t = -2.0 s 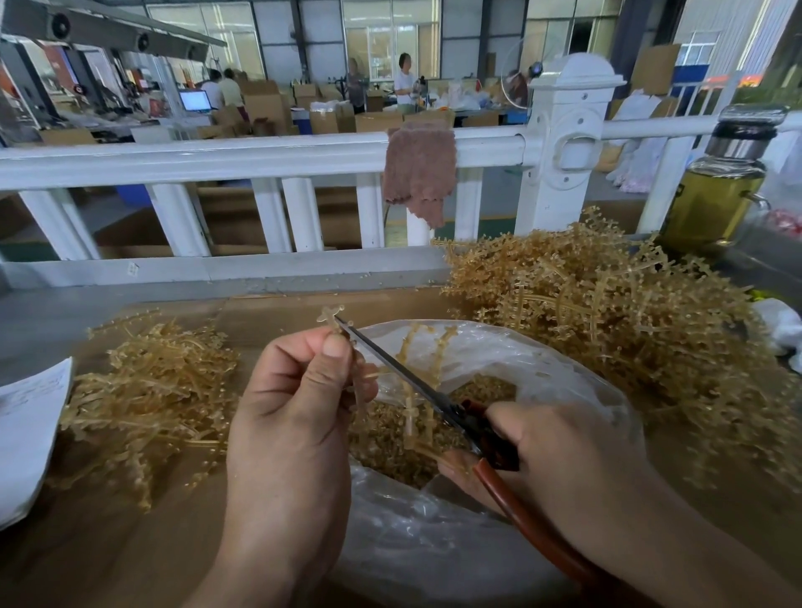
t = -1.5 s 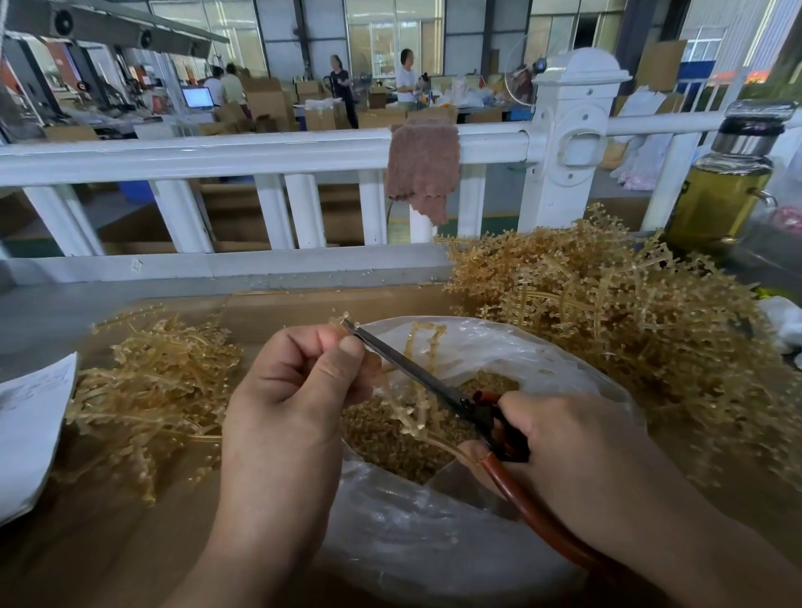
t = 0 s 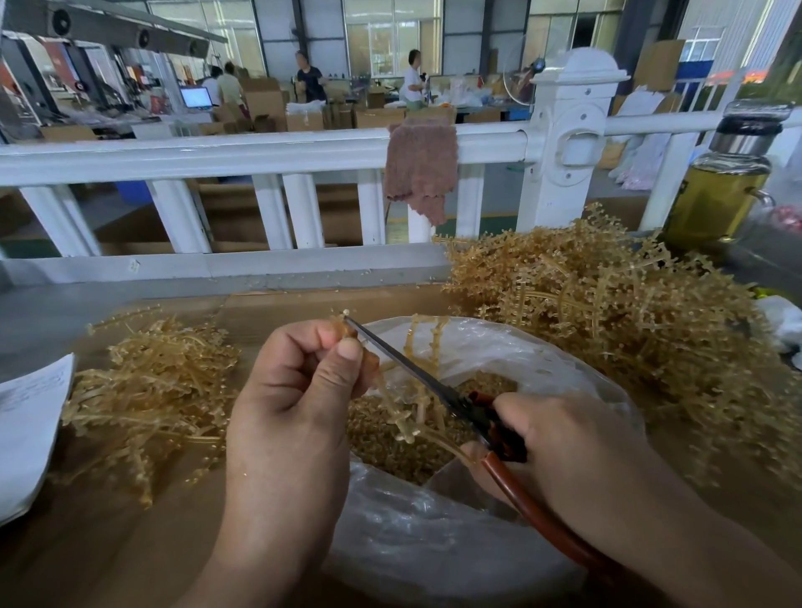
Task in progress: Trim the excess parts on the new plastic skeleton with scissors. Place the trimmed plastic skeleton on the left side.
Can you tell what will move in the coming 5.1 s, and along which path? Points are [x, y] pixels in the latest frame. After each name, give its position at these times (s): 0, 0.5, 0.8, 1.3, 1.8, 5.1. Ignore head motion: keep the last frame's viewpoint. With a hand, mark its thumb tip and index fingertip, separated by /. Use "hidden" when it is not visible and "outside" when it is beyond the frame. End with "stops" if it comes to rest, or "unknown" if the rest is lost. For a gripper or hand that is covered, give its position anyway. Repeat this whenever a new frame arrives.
right hand: [469, 459]/[505, 458] [460, 458]/[497, 447] [459, 460]/[505, 462] [449, 456]/[503, 466] [462, 454]/[500, 464] unknown

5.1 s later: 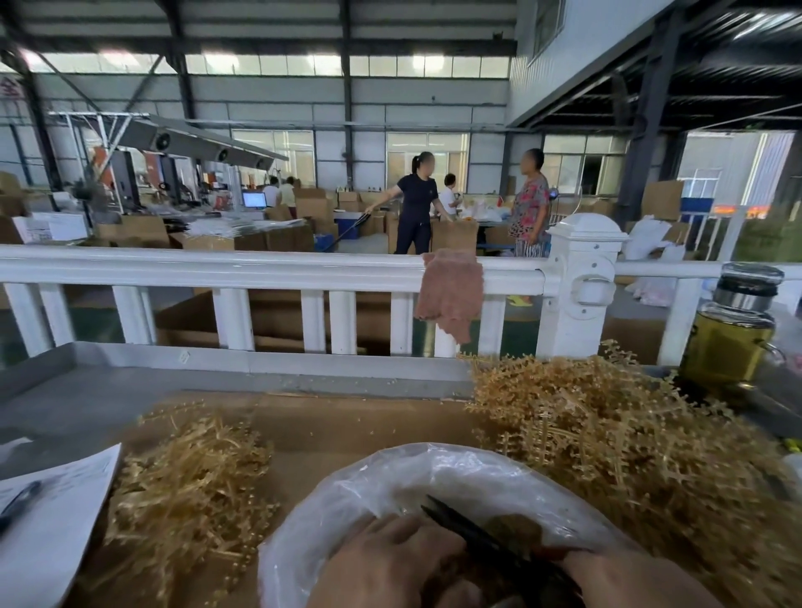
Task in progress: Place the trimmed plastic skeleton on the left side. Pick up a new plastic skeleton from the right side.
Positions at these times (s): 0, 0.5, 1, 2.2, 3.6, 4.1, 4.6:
red-handled scissors: hidden [489, 554] [497, 556] [528, 590] stops
amber plastic skeleton: hidden hidden hidden hidden [651, 285] [570, 380] [441, 531]

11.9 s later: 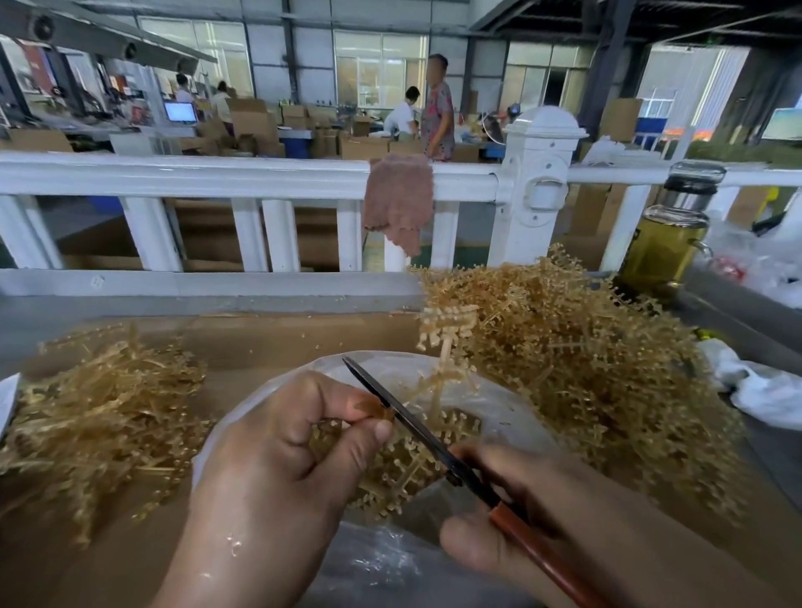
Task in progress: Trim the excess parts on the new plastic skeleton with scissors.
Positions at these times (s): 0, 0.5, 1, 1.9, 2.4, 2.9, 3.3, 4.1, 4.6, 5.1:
red-handled scissors: hidden hidden hidden [435, 472] [483, 421] [469, 424] [534, 377] [471, 365] [487, 405] [464, 448]
amber plastic skeleton: hidden hidden hidden [378, 454] [334, 428] [394, 439] [425, 461] [347, 435] [294, 419] [291, 435]

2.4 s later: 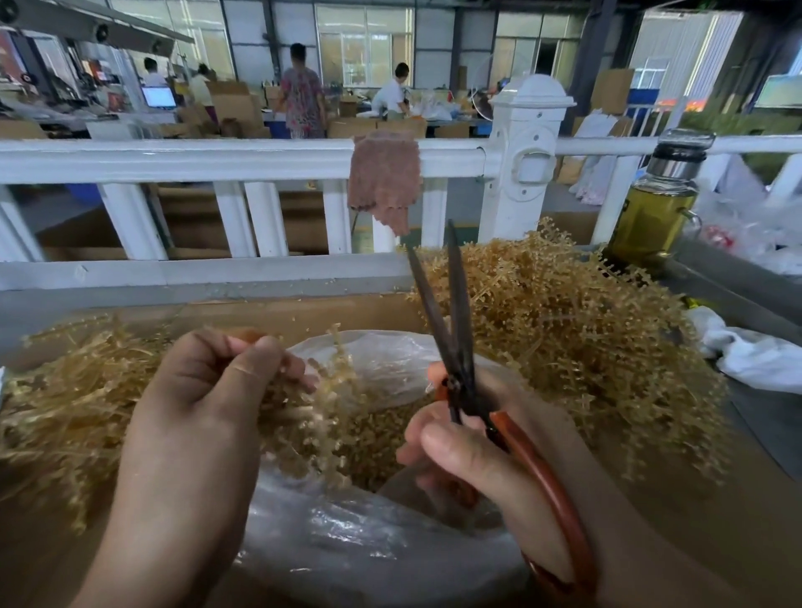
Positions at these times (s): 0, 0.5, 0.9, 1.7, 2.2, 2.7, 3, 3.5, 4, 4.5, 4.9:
red-handled scissors: [465, 394] [452, 398] [514, 347] [450, 337] [469, 378] [449, 422] stops
amber plastic skeleton: [320, 407] [376, 415] [404, 434] [327, 412] [272, 398] [272, 415] [286, 421] [289, 419] stops
left hand: [256, 345]/[266, 362] [366, 375]/[325, 358] [408, 483]/[421, 388] [355, 362]/[368, 399] [322, 366]/[295, 358] [290, 354]/[302, 352] [307, 364]/[323, 358] [326, 377]/[324, 363] [308, 362]/[323, 362] [309, 358]/[320, 357] [331, 363]/[318, 363]
right hand: [423, 435]/[418, 373] [378, 463]/[381, 361] [440, 406]/[459, 310] [391, 402]/[397, 318] [425, 411]/[421, 345] [411, 495]/[385, 410] [410, 526]/[395, 381] [408, 506]/[406, 388] [410, 492]/[419, 400] [405, 488]/[409, 397] [410, 476]/[420, 412]

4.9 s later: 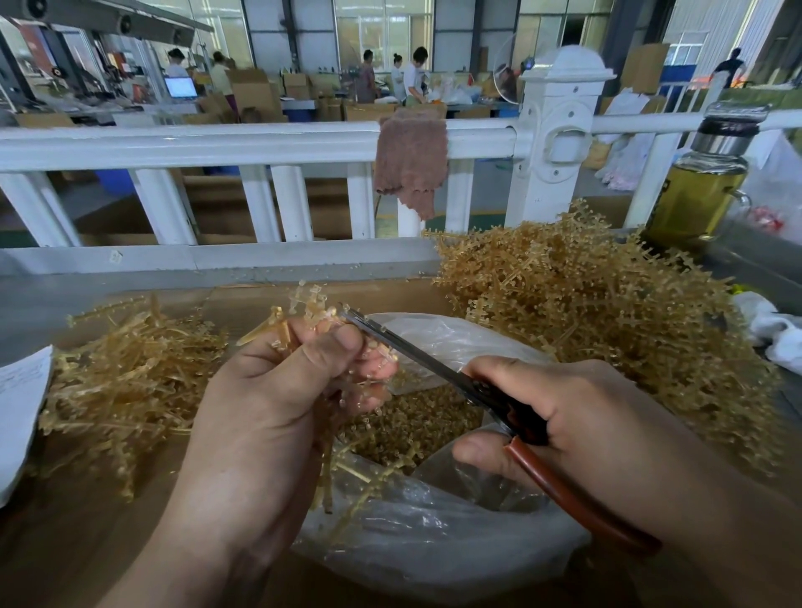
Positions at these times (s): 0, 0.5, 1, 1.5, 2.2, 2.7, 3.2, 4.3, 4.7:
red-handled scissors: [499, 404] [498, 404] [497, 404] [495, 408] [496, 406] [495, 404] [495, 404] [482, 403] [481, 399]
left hand: [376, 339]/[361, 338] [379, 335]/[365, 331] [356, 335]/[363, 334] [350, 334]/[359, 337] [367, 351]/[372, 347] [369, 341]/[374, 343] [360, 329]/[344, 335] [351, 335]/[351, 339] [354, 338]/[358, 340]
right hand: [461, 451]/[461, 391] [468, 451]/[463, 383] [464, 450]/[466, 379] [467, 452]/[462, 375] [464, 452]/[459, 386] [469, 449]/[463, 386] [459, 447]/[461, 388] [443, 454]/[435, 363] [443, 450]/[443, 364]

